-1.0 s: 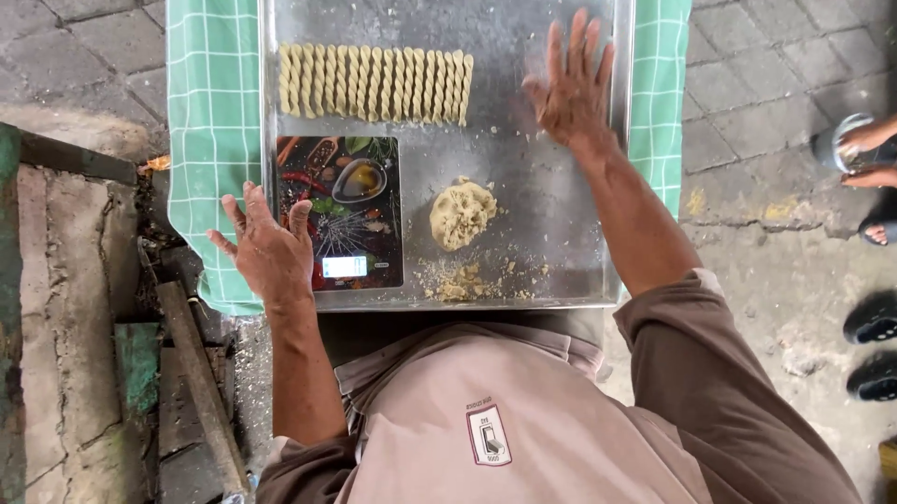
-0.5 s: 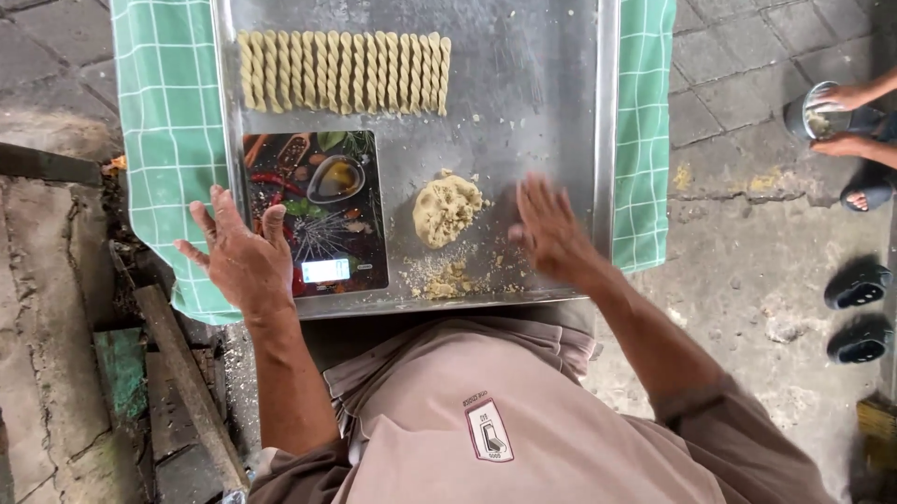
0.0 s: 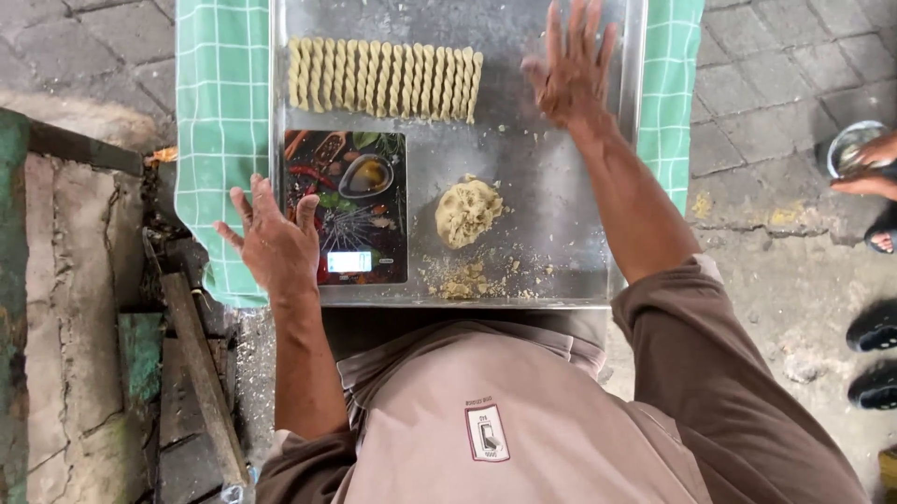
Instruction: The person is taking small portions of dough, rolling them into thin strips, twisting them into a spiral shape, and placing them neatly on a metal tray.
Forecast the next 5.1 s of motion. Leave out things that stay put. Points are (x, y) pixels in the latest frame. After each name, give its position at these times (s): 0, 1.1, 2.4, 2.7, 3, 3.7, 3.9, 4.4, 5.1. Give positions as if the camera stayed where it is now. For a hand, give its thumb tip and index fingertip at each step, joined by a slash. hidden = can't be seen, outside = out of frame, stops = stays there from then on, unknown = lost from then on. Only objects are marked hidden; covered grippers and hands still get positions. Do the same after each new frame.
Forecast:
thin dough strip: hidden hidden (559, 208) (552, 162) (546, 119) (548, 119) (548, 119) (552, 189) (548, 109)
right hand: (524, 63)/(555, 7) (506, 113)/(528, 58) (530, 243)/(546, 198) (518, 159)/(530, 112) (512, 56)/(536, 5) (525, 163)/(535, 122) (516, 92)/(541, 24) (523, 219)/(545, 173) (524, 71)/(549, 13)

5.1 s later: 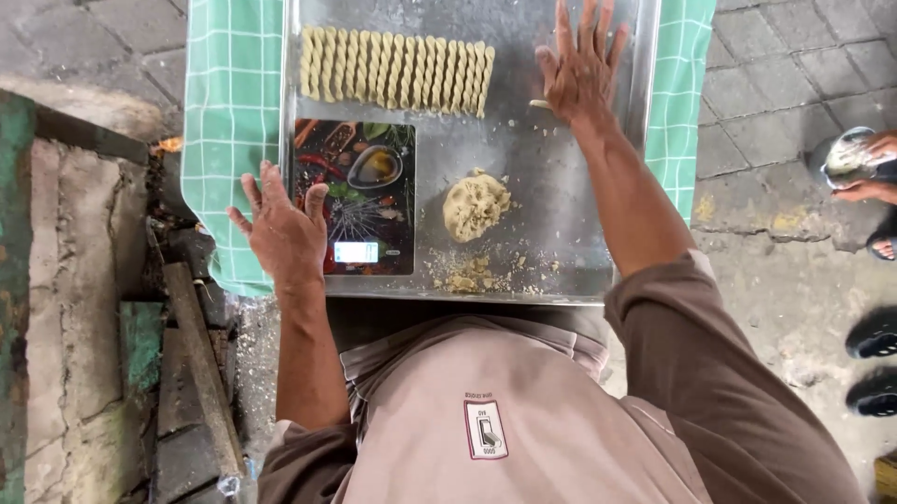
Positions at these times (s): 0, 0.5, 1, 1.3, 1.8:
thin dough strip: (558, 105) (559, 185) (561, 106) (559, 169) (552, 162)
right hand: (536, 66)/(562, 8) (531, 222)/(548, 176) (546, 57)/(567, 7) (533, 177)/(556, 132) (516, 113)/(538, 66)

